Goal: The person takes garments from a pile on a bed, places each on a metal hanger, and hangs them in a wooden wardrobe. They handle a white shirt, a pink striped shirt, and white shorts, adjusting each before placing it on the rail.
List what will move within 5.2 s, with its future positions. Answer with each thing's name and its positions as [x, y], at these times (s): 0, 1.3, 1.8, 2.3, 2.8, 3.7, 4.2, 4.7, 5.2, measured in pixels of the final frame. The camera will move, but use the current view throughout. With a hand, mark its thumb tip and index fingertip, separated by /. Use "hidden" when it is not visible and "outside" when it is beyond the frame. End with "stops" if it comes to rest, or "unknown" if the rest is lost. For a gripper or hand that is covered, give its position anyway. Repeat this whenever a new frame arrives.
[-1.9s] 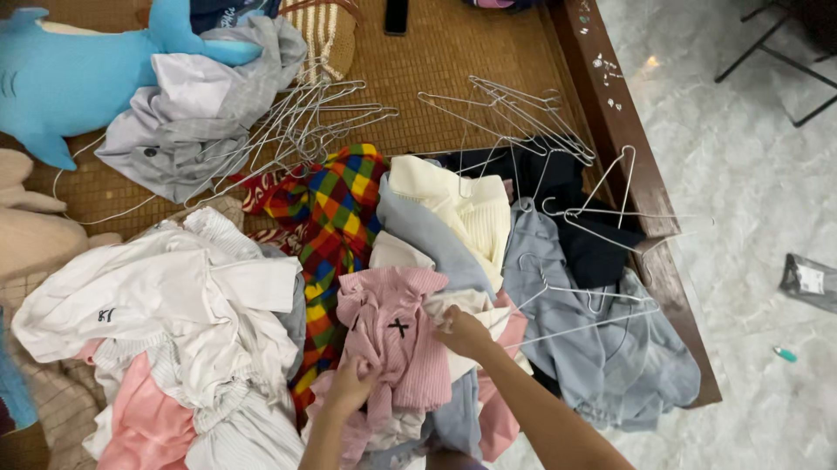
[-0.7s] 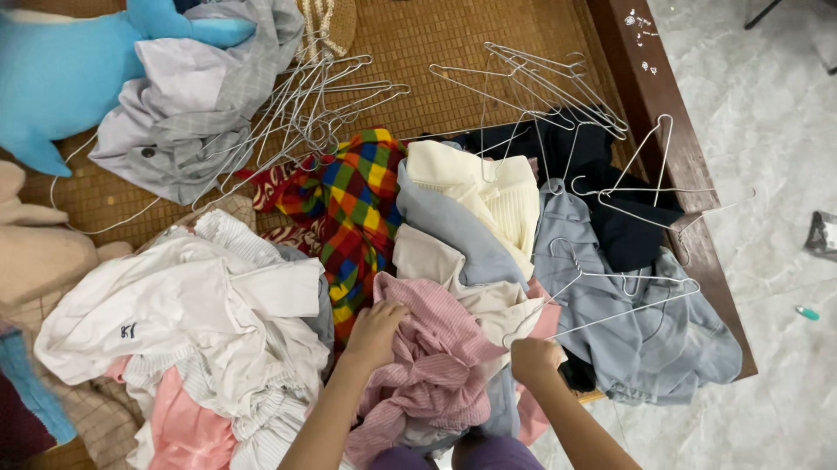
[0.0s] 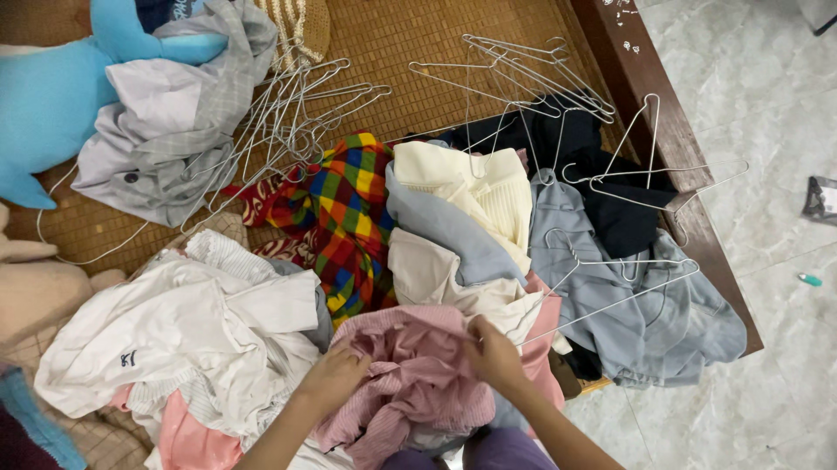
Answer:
pink striped shirt with black bows: [408, 376] [415, 342] [412, 297] [414, 289] [402, 324] stops
tangled bunch of wire hangers: [288, 124] [288, 124] [288, 124] [288, 124] [288, 124] [288, 124] [288, 124] [272, 124] [271, 128]
left hand: [355, 372]/[363, 360] [378, 278]/[365, 277] [406, 231]/[399, 197] [413, 222]/[398, 188] [408, 218]/[385, 171] [387, 209]/[396, 189] [389, 207]/[399, 192] [395, 208]/[397, 192] [304, 169]/[288, 142]
right hand: [464, 342]/[472, 331] [534, 265]/[539, 266] [522, 164]/[548, 110] [509, 151]/[519, 153] [483, 106]/[509, 80] [368, 107]/[365, 56] [348, 108]/[331, 47] [332, 105]/[318, 79] [363, 119]/[348, 107]

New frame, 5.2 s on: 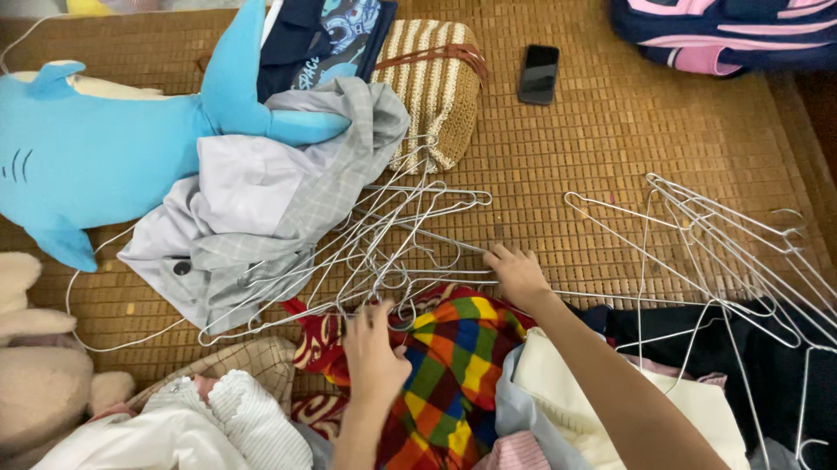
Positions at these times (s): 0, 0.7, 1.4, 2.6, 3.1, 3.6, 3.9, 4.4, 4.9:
tangled bunch of wire hangers: [379, 255] [393, 323] [447, 447] [438, 415] [424, 401] [434, 402] [420, 388] stops
multicolored checked and red patterned garment: [432, 366] [410, 397] [411, 431] [413, 413] stops
left hand: [406, 359]/[396, 315] [378, 460]/[361, 420] outside outside outside outside outside outside outside
right hand: [503, 282]/[487, 261] [556, 368]/[548, 361] outside outside outside outside outside outside outside

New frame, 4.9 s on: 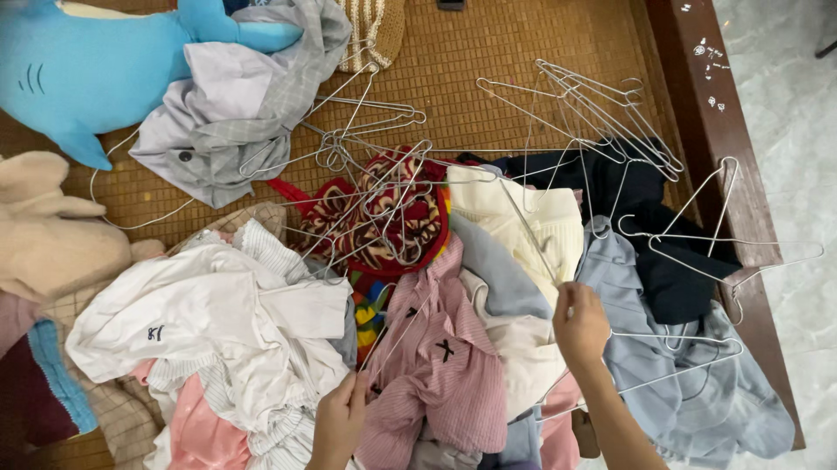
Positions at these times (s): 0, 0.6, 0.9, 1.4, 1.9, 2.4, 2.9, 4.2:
single wire hanger: [464, 268] [436, 301] [412, 295] [364, 282] [354, 262] [357, 235] [357, 246] [423, 293]
left hand: [365, 376]/[363, 389] [379, 394]/[372, 406] [353, 382]/[345, 393] [362, 352]/[352, 351] [327, 301]/[317, 281] [321, 284]/[324, 282] [314, 295]/[319, 281] [392, 365]/[406, 348]
right hand: [561, 289]/[562, 289] [490, 221]/[490, 216] [477, 259]/[479, 256] [408, 224]/[402, 216] [383, 244]/[381, 234] [408, 217]/[409, 210] [402, 200]/[402, 196] [509, 281]/[497, 280]

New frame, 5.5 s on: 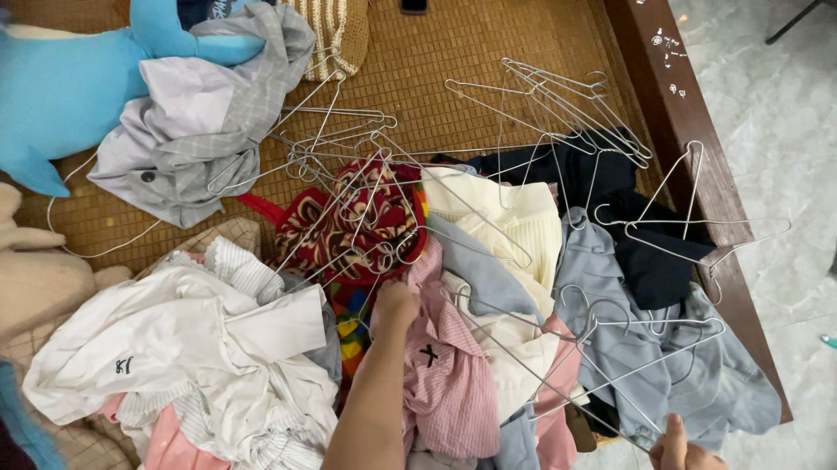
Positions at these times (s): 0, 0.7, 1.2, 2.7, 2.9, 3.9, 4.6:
pink striped shirt with black bows: [442, 366] [431, 392] [422, 440] outside outside outside outside
single wire hanger: [562, 355] [579, 367] [469, 384] outside outside outside outside
left hand: [417, 289]/[401, 285] [397, 415]/[379, 413] [351, 426]/[342, 421] outside outside outside outside
right hand: [667, 436]/[680, 413] [719, 400]/[715, 440] [561, 342]/[598, 365] outside outside outside outside

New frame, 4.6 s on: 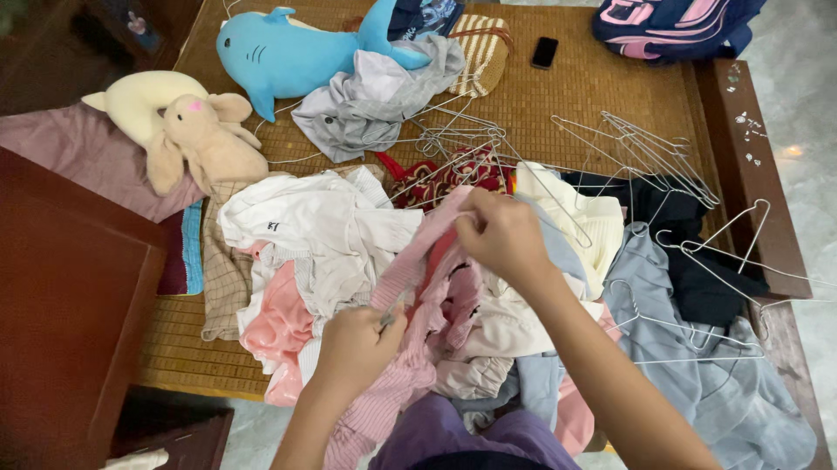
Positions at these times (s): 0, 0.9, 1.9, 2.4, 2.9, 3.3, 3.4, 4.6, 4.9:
pink striped shirt with black bows: [412, 313] [332, 265] outside hidden hidden hidden hidden hidden hidden
single wire hanger: [412, 281] [175, 198] outside hidden hidden hidden hidden hidden hidden
left hand: [402, 311]/[377, 341] [125, 259]/[44, 221] unknown
right hand: [462, 222]/[466, 218] [352, 126]/[376, 105] outside unknown

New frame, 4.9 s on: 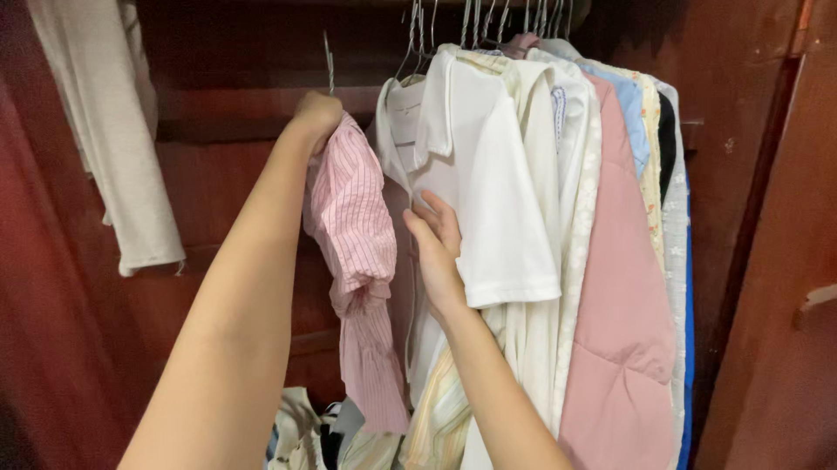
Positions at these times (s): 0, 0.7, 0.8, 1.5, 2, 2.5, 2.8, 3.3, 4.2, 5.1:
pink striped shirt with black bows: [356, 261] [386, 274] [391, 297] [406, 355] [425, 418] outside outside outside outside outside
single wire hanger: [331, 98] [367, 139] [361, 148] [347, 184] [373, 194] [450, 305] [433, 332] [443, 365] [465, 454] outside
left hand: [333, 108]/[333, 111] [376, 143]/[374, 160] [372, 158]/[371, 177] [324, 182]/[333, 199] [291, 261]/[233, 222] [312, 373]/[285, 387] [270, 420]/[259, 404] [271, 467]/[277, 445] outside/[401, 444] outside
right hand: [411, 216]/[424, 193] [428, 192]/[412, 177] [407, 182]/[398, 173] [415, 232]/[402, 228] [502, 257]/[464, 229] [724, 345]/[702, 311] [697, 350]/[693, 331] [625, 371]/[615, 365] outside/[706, 436] outside

